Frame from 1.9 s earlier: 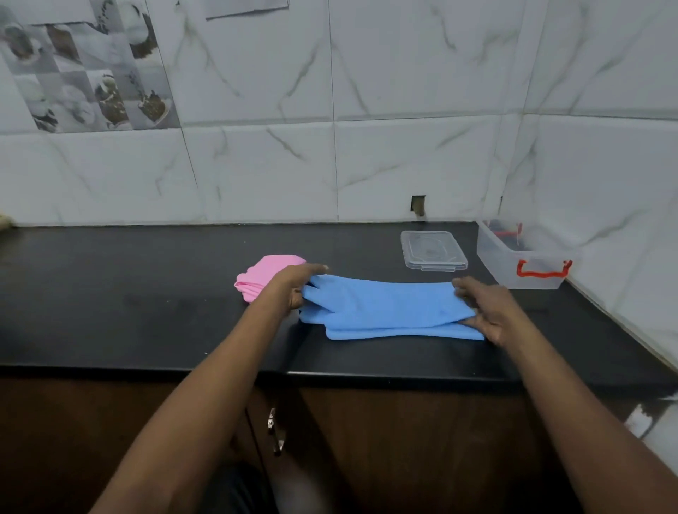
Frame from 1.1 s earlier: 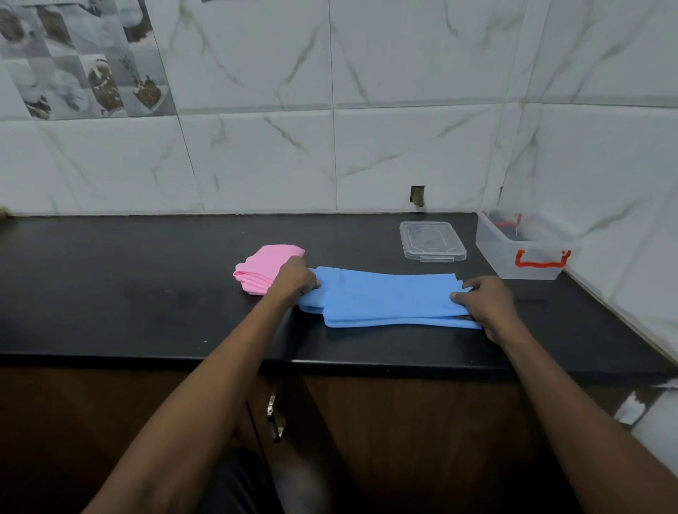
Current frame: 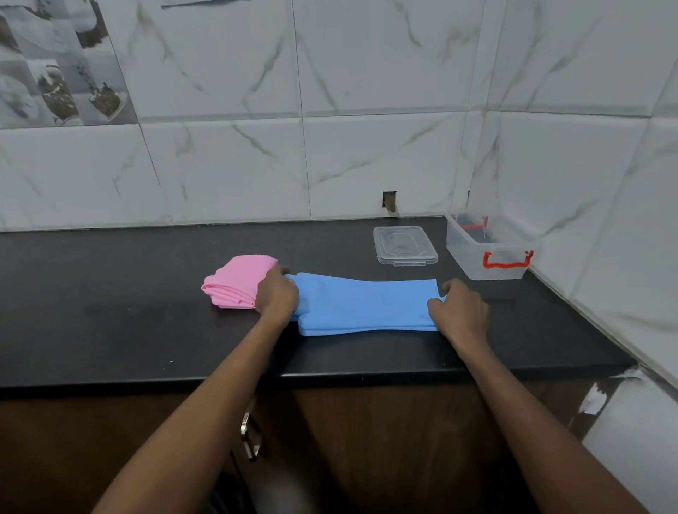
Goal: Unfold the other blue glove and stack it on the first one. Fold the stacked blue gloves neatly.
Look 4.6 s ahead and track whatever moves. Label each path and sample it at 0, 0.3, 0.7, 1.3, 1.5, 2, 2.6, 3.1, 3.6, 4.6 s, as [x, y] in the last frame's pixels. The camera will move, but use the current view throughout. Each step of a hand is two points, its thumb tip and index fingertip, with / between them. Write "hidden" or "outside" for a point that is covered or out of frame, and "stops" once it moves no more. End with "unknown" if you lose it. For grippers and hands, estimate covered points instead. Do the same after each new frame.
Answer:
blue rubber gloves: [366, 304] [365, 305] [358, 301] [343, 305] [338, 299] [336, 304] [332, 304] [335, 305] [335, 304] [332, 301]
left hand: [282, 279]/[285, 269] [303, 276]/[300, 268] [365, 317]/[381, 303] [367, 251]/[372, 281] [358, 270]/[345, 280] [334, 288]/[331, 283] [342, 289]/[338, 279] [344, 288]/[344, 270] [347, 285]/[338, 273] [344, 285]/[345, 286]
right hand: [436, 300]/[446, 292] [431, 305]/[445, 293] [429, 310]/[455, 310] [386, 281]/[386, 266] [352, 319]/[341, 304] [395, 299]/[393, 304] [391, 325]/[374, 297] [376, 305]/[387, 313] [371, 314]/[395, 311] [344, 322]/[340, 281]

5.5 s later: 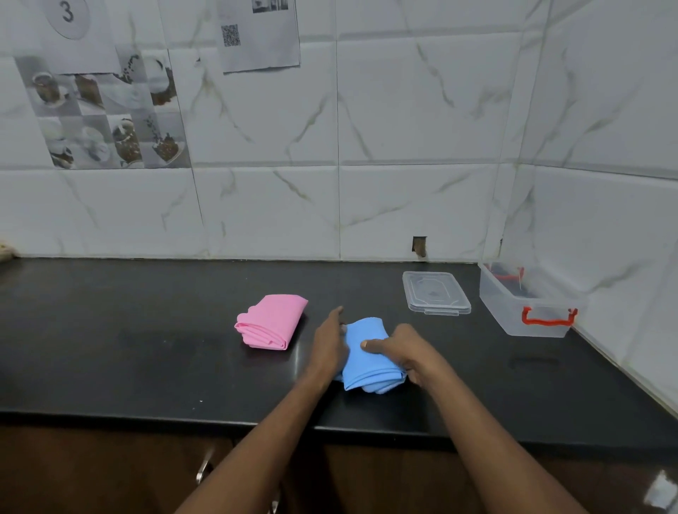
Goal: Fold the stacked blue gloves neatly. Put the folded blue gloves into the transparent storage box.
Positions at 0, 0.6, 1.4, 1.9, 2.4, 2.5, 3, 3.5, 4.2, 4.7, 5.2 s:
blue rubber gloves: [370, 355] [340, 321] [276, 301] [281, 309] [281, 308] [283, 309] [275, 304] [275, 304] [275, 304] [272, 304] [269, 304]
transparent storage box with red handles: [528, 301] [528, 301] [528, 301] [528, 301] [528, 301] [528, 301] [522, 297] [424, 310] [394, 325] stops
left hand: [340, 330]/[338, 307] [342, 319]/[339, 310] [274, 306]/[267, 307] [282, 300]/[295, 289] [305, 305]/[297, 285] [306, 301]/[299, 281] [401, 309]/[397, 311] [378, 279]/[370, 290] [348, 288]/[344, 308] [297, 320]/[277, 311] [281, 306]/[279, 306]
right hand: [360, 344]/[379, 347] [343, 313]/[347, 309] [344, 354]/[363, 324] [343, 353]/[352, 340] [373, 339]/[380, 327] [430, 314]/[438, 301] [511, 302]/[508, 309] [459, 329]/[463, 330] [431, 334]/[429, 327] [429, 332]/[442, 300] [434, 335]/[449, 300]

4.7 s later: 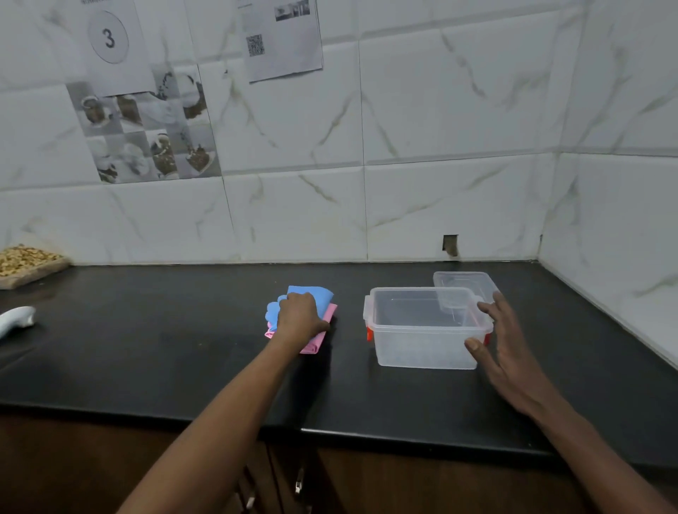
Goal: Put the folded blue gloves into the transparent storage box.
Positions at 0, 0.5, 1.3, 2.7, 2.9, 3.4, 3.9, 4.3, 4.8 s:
blue rubber gloves: [301, 307] [298, 307] [419, 272] [427, 339] [426, 339] [429, 342] [430, 343] [430, 341] [422, 337]
left hand: [326, 323]/[306, 315] [310, 309]/[307, 309] [403, 260]/[391, 260] [417, 328]/[417, 322] [415, 328]/[417, 318] [407, 335]/[411, 331] [413, 344]/[410, 340] [402, 323]/[408, 328] [316, 280]/[321, 277]
right hand: [464, 336]/[477, 302] [470, 340]/[486, 302] [438, 253]/[434, 254] [443, 316]/[442, 309] [442, 316]/[437, 303] [447, 333]/[444, 327] [438, 338]/[447, 334] [449, 328]/[446, 327] [445, 322]/[434, 327]

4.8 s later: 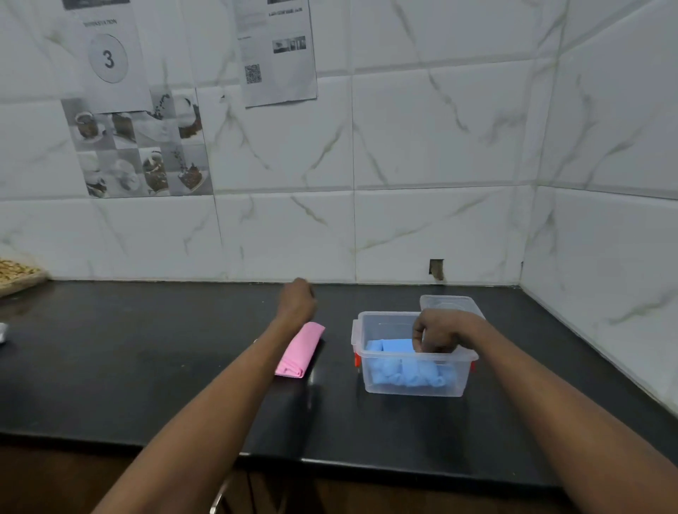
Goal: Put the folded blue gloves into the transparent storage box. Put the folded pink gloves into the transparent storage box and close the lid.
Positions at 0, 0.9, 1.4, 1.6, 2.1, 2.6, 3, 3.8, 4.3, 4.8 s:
blue rubber gloves: [408, 362] [419, 374] stops
folded pink gloves: [297, 350] [298, 353] [325, 294] [375, 299] [430, 287] [419, 334] [418, 351] [413, 355] [414, 348] [414, 348]
left hand: [304, 302]/[310, 299] [307, 352]/[287, 347] [325, 295]/[323, 288] [376, 298]/[373, 285] [400, 275]/[390, 285] [397, 325]/[384, 324] [383, 333]/[381, 348] [387, 339]/[387, 341] [376, 318]/[384, 319] [431, 360]/[430, 345]
right hand: [431, 347]/[421, 352] [409, 302]/[403, 302] [363, 259]/[374, 286] [386, 284]/[383, 284] [434, 283]/[432, 271] [434, 323]/[440, 323] [437, 339]/[437, 346] [428, 346]/[403, 336] [443, 314]/[431, 310] [473, 320]/[486, 328]

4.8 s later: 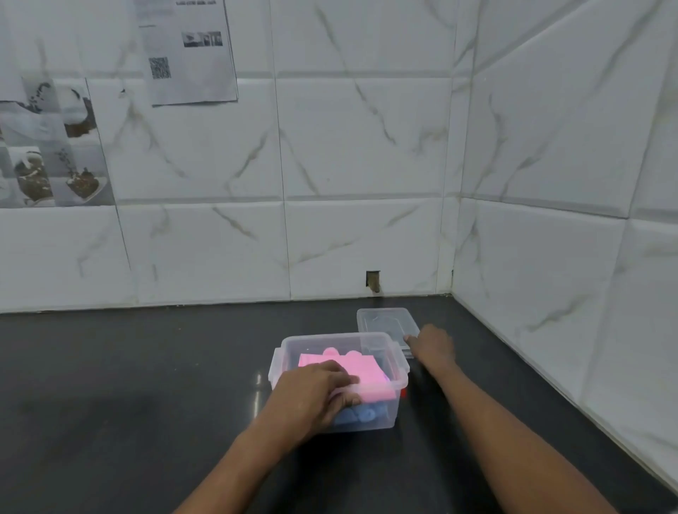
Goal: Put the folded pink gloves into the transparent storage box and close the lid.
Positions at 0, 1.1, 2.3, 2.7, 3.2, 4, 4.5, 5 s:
transparent box lid: [389, 327] [405, 342] [357, 303] [328, 373] [335, 379] [333, 374] stops
left hand: [360, 391]/[361, 372] [359, 392]/[357, 379] [309, 283]/[306, 289] [287, 341]/[269, 348] [286, 347]/[272, 358] [280, 345]/[289, 326] [333, 354]/[325, 334] [299, 342]/[271, 339]
right hand: [407, 335]/[420, 342] [392, 366]/[425, 327] [405, 281]/[420, 298] [383, 329]/[398, 345] [395, 333]/[400, 345] [388, 338]/[388, 327] [384, 346]/[395, 356] [389, 350]/[389, 360]

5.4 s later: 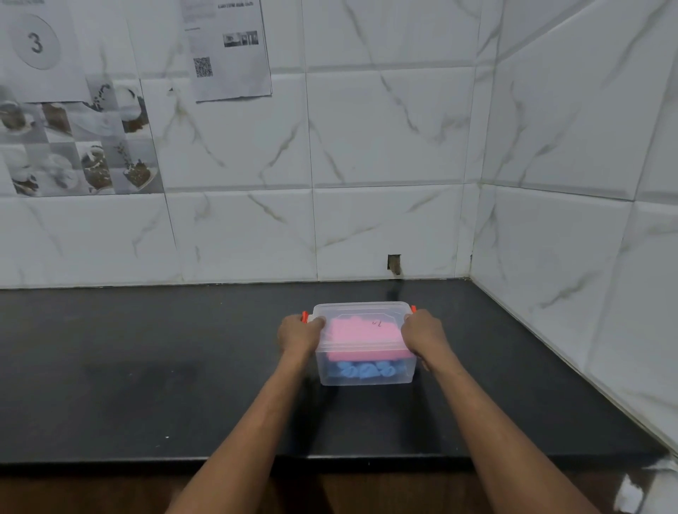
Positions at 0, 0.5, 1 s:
left hand: [321, 320]/[316, 331] [314, 323]/[331, 326] [315, 315]/[306, 301]
right hand: [410, 320]/[409, 329] [409, 319]/[411, 326] [412, 313]/[411, 308]

